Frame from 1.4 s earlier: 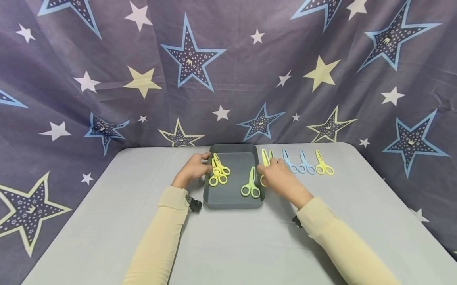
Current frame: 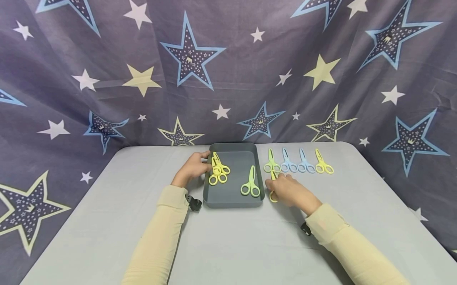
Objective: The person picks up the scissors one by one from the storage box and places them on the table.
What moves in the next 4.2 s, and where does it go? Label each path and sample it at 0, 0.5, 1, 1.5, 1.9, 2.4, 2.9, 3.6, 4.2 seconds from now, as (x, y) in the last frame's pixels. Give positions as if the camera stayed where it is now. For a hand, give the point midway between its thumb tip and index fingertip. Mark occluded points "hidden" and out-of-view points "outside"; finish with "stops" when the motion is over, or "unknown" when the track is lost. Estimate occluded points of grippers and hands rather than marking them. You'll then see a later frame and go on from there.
right hand: (269, 193) (266, 195) (266, 194) (265, 193) (263, 186) (250, 176) (235, 174) (219, 176) (214, 180)

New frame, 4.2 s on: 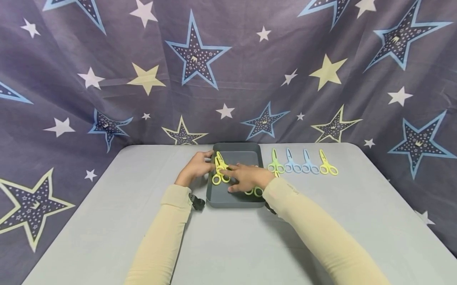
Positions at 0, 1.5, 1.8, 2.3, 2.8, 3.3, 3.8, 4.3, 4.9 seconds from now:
yellow scissors: (223, 165) (235, 171) stops
right hand: (218, 179) (229, 186) (227, 182) (227, 176) (226, 178) (226, 178) stops

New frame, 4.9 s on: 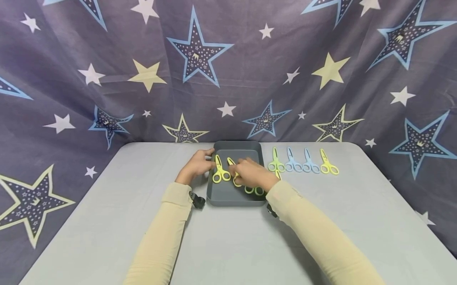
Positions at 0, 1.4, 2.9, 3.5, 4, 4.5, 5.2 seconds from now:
yellow scissors: (235, 172) (244, 168) (287, 168) (302, 176) (301, 184) stops
right hand: (230, 178) (238, 174) (278, 175) (289, 180) (290, 188) stops

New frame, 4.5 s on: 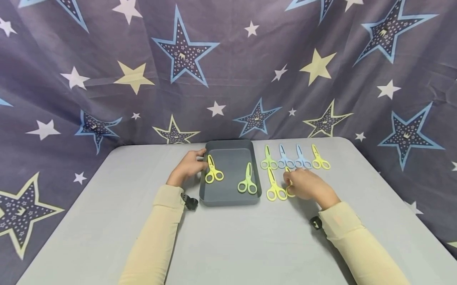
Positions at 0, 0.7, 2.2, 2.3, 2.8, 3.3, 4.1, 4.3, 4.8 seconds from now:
right hand: (282, 187) (283, 189) (272, 176) (270, 175) (259, 176) (243, 181) (234, 186) (235, 189) (235, 189)

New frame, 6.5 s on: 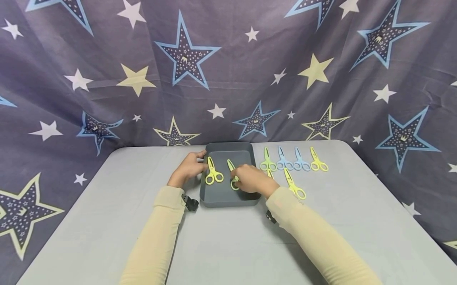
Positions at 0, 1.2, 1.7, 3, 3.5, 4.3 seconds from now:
light green scissors: (235, 175) (232, 176) (233, 177) (232, 178) (234, 175) (249, 167)
right hand: (228, 180) (225, 181) (225, 182) (225, 186) (225, 183) (241, 174)

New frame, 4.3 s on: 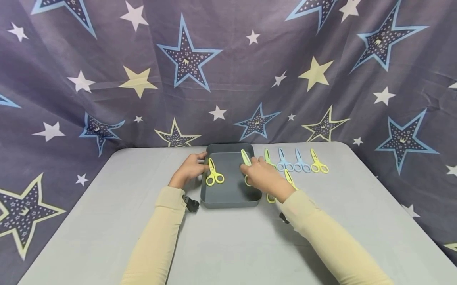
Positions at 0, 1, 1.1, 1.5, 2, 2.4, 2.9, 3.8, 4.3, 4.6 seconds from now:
light green scissors: (249, 168) (261, 168) (264, 168) (275, 168) (290, 169) (300, 173) (305, 181) (309, 186) stops
right hand: (241, 175) (253, 175) (256, 175) (267, 174) (280, 175) (287, 178) (295, 186) (301, 192) stops

